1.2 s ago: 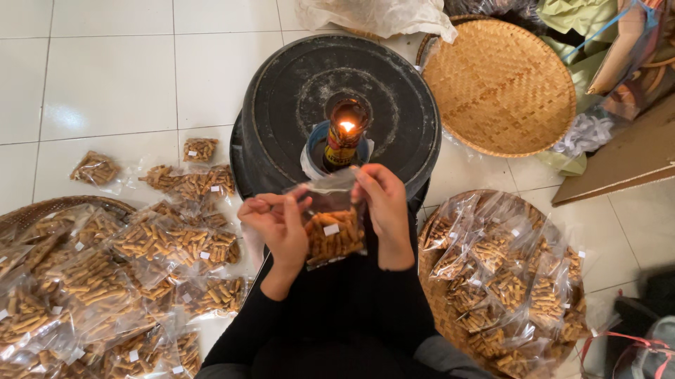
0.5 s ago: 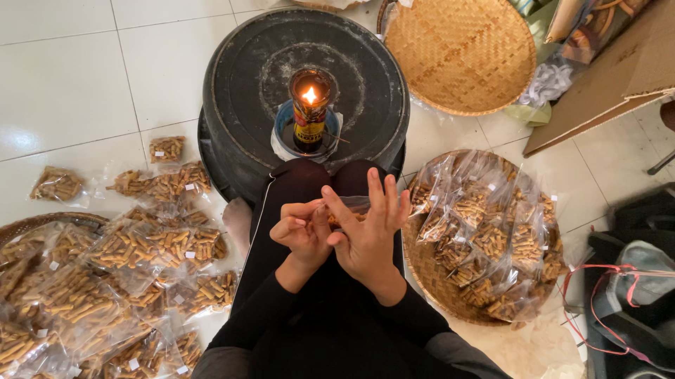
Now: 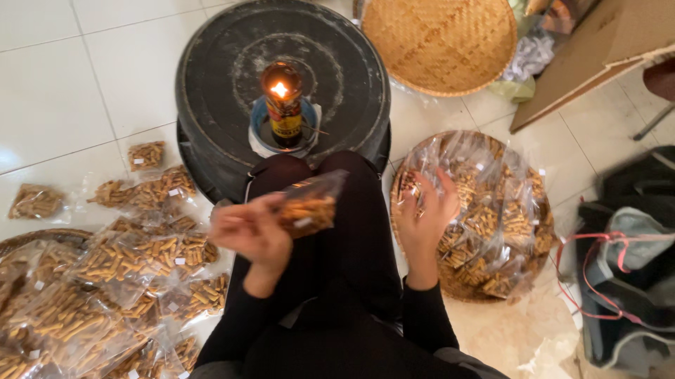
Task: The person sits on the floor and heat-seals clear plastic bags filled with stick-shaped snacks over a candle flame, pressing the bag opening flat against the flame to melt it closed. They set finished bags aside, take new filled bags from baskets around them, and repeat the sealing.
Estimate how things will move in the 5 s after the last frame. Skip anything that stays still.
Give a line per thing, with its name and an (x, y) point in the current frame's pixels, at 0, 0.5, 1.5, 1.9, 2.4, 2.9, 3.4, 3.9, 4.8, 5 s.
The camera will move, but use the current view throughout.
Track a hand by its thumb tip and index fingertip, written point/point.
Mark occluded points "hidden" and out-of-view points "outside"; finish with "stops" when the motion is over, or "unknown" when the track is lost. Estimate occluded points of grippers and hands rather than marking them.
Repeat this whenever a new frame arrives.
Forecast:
clear bag of snack sticks: (309, 207) (221, 246) (91, 302) stops
clear bag of snack sticks: hidden (457, 244) (447, 197) (332, 224) (330, 209) (317, 221) (324, 221) (320, 212) (308, 206) (308, 208)
right hand: (415, 194)/(418, 181) (452, 219)/(471, 229) (438, 189)/(439, 189) (373, 228)/(339, 184) (362, 217)/(319, 180) (315, 268)/(313, 206) (351, 199)/(341, 197) (358, 176)/(342, 171) (342, 167)/(335, 156) (337, 175)/(333, 157)

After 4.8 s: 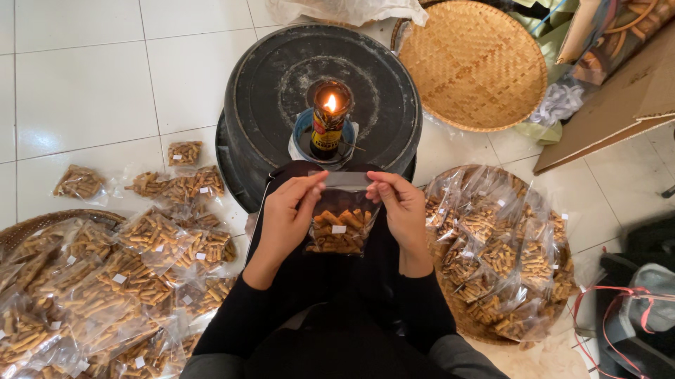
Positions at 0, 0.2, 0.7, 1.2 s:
left hand: (318, 191)/(325, 174) (322, 189)/(325, 170) (325, 181)/(322, 179) (341, 178)/(336, 175)
right hand: (377, 184)/(371, 173) (370, 190)/(369, 173) (370, 182)/(370, 180) (362, 178)/(365, 181)

